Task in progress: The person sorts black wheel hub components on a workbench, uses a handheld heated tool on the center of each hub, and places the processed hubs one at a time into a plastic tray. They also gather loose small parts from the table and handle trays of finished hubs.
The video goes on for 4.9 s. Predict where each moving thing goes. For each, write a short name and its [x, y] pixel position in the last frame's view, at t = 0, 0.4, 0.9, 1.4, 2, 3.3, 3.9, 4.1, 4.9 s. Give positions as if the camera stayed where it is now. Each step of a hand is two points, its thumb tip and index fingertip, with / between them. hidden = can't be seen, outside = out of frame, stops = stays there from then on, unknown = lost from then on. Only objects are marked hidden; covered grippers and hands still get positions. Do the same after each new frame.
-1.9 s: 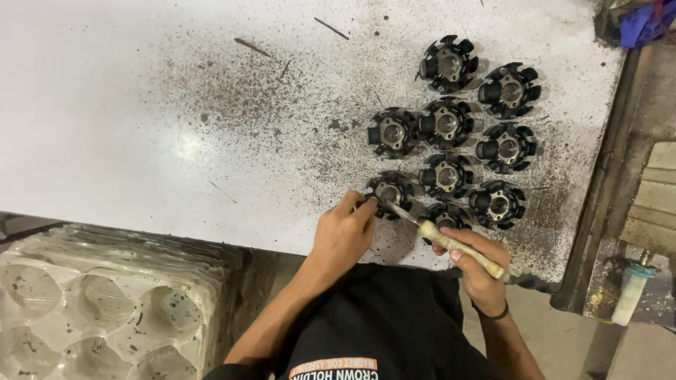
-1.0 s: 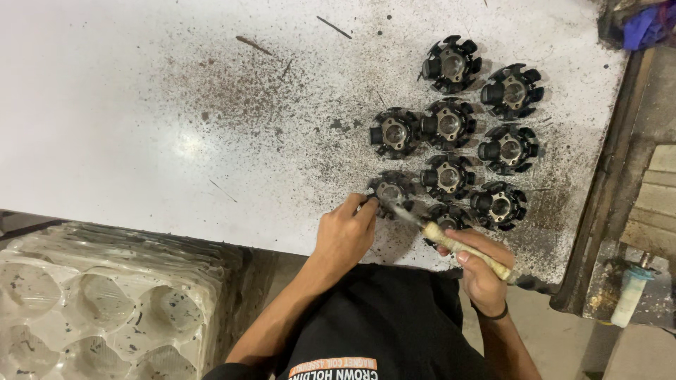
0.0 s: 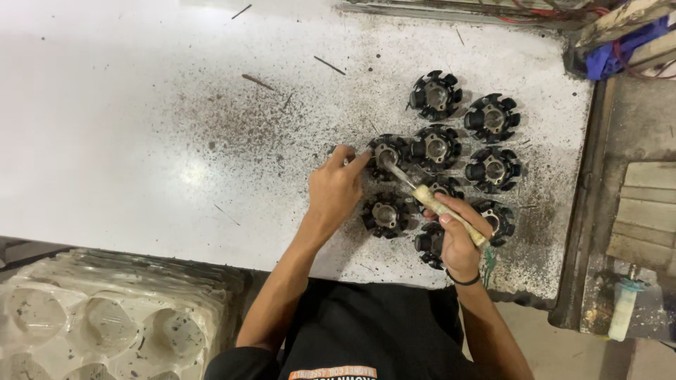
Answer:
cream-handled soldering iron: [435, 206] [433, 202] [433, 202] [435, 202] [449, 199] [487, 134] [486, 137] [486, 134] [484, 196]
left hand: [358, 166]/[371, 150] [367, 161]/[372, 156] [367, 162]/[372, 158] [364, 166]/[369, 161] [367, 160]/[371, 152] [414, 102]/[417, 99] [414, 100]/[416, 102] [417, 100]/[418, 99] [416, 156]/[420, 151]
right hand: [446, 215]/[441, 197] [444, 211]/[438, 192] [445, 212]/[438, 192] [450, 212]/[443, 193] [465, 204]/[456, 188] [498, 136]/[489, 123] [496, 141]/[489, 127] [495, 142]/[490, 127] [492, 204]/[489, 188]

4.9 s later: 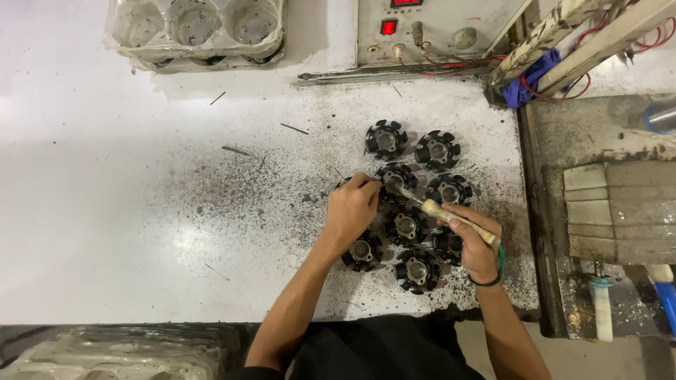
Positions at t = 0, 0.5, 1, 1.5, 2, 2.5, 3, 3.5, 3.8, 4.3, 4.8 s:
cream-handled soldering iron: [445, 215] [443, 214] [443, 218] [445, 216] [468, 248] [457, 268] [457, 269] [458, 270] [458, 271] [469, 329] [464, 331]
left hand: [376, 189]/[379, 184] [376, 191]/[381, 185] [378, 186]/[383, 184] [378, 185]/[382, 183] [374, 209]/[376, 203] [389, 237]/[392, 229] [388, 235]/[393, 229] [389, 234]/[391, 229] [390, 231]/[390, 229] [392, 283]/[399, 272] [394, 285]/[397, 278]
right hand: [453, 221]/[447, 207] [453, 218]/[444, 204] [454, 224]/[446, 209] [452, 223]/[446, 208] [483, 254]/[476, 240] [469, 277]/[460, 260] [471, 276]/[461, 259] [473, 276]/[465, 259] [470, 278]/[461, 261] [482, 342]/[473, 319] [477, 346]/[468, 322]

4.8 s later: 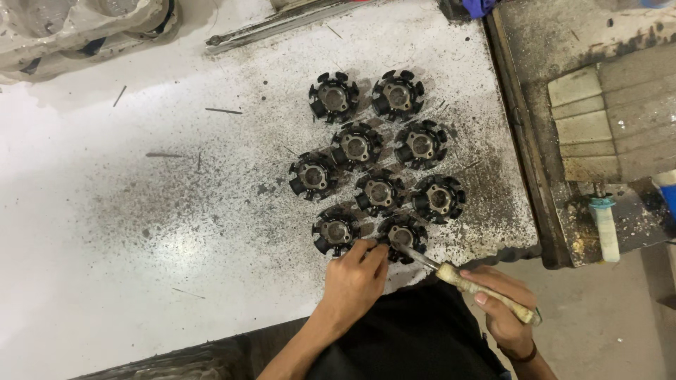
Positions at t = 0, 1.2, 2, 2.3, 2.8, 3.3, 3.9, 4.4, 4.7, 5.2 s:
cream-handled soldering iron: [467, 284] [462, 294] [512, 273] [530, 285] [640, 208] [634, 205] stops
white soldering iron with teal collar: [603, 210] [603, 210] [603, 210] [603, 210] [603, 210] [637, 273] [502, 208] [530, 239] [509, 245] [509, 243]
thin solder wire: hidden hidden [342, 345] hidden hidden hidden [426, 302] hidden hidden hidden
left hand: [383, 257]/[384, 249] [384, 256]/[387, 246] [424, 332]/[435, 324] [479, 362]/[494, 354] outside [448, 271]/[461, 263] [492, 236]/[499, 232] [420, 207]/[429, 198] [427, 210]/[433, 199] [426, 220]/[432, 205]
right hand: [484, 296]/[470, 273] [478, 303]/[466, 280] [540, 293]/[531, 282] [558, 303]/[547, 289] outside/[652, 231] [604, 272]/[623, 272] [451, 296]/[476, 264] [524, 247]/[513, 232] [500, 254]/[495, 239] [498, 247]/[490, 235]

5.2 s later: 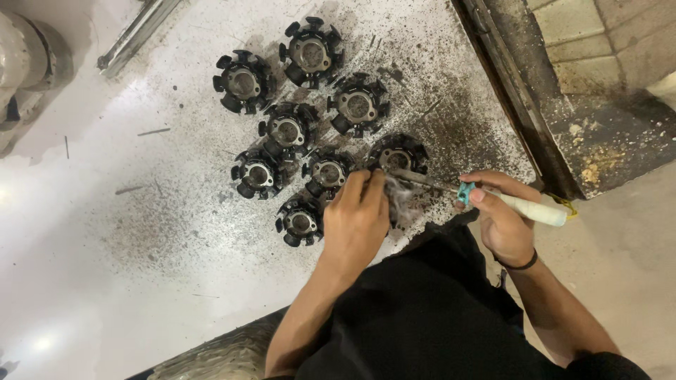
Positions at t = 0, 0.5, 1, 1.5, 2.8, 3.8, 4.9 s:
white soldering iron with teal collar: [477, 195] [477, 202] [478, 200] [506, 167] [434, 135] [454, 129] [392, 67]
left hand: [378, 191]/[380, 173] [377, 189]/[376, 175] [376, 187]/[376, 174] [325, 216]/[329, 199] [333, 133]/[336, 122] [331, 129]/[331, 125] [288, 81]/[289, 65]
right hand: [476, 195]/[467, 181] [476, 202]/[470, 187] [480, 201]/[472, 185] [503, 165]/[495, 148] [429, 134]/[422, 119] [448, 124]/[442, 109] [383, 66]/[378, 51]

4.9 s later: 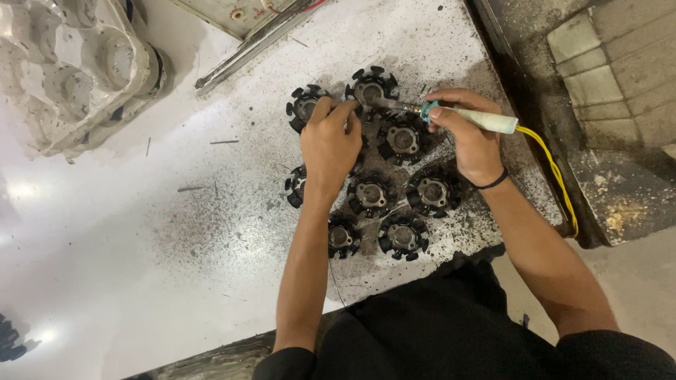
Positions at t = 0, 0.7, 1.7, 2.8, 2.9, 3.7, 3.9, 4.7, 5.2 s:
white soldering iron with teal collar: [440, 113] [439, 111] [443, 109] [437, 113] [445, 109] [436, 134] [436, 129] [408, 117] [419, 120]
left hand: [351, 114]/[354, 102] [353, 112]/[357, 104] [352, 109]/[354, 102] [352, 108]/[352, 101] [348, 110]/[348, 102] [345, 125]/[347, 114] [348, 123]/[349, 113] [355, 118]/[354, 104] [348, 115]/[338, 98]
right hand: [434, 111]/[430, 99] [432, 109]/[427, 98] [434, 109]/[430, 96] [433, 110]/[428, 99] [439, 107]/[435, 96] [436, 126]/[432, 110] [435, 119]/[433, 105] [406, 105]/[411, 97] [420, 107]/[418, 96]

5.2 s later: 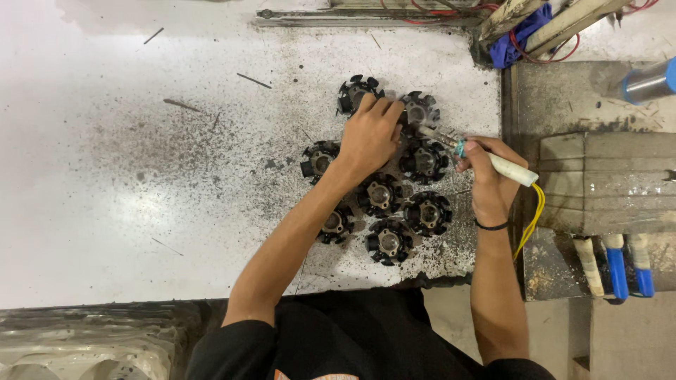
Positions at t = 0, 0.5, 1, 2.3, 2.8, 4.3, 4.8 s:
white soldering iron with teal collar: [472, 152] [472, 159] [500, 190] [571, 269] hidden hidden hidden
left hand: [394, 124]/[398, 106] [393, 126]/[401, 101] [392, 127]/[398, 103] [243, 156]/[236, 156] [256, 145]/[250, 142] [267, 130]/[257, 128] [269, 141]/[259, 139]
right hand: [470, 144]/[466, 136] [470, 147]/[470, 143] [501, 187]/[501, 175] [645, 134]/[644, 128] outside unknown

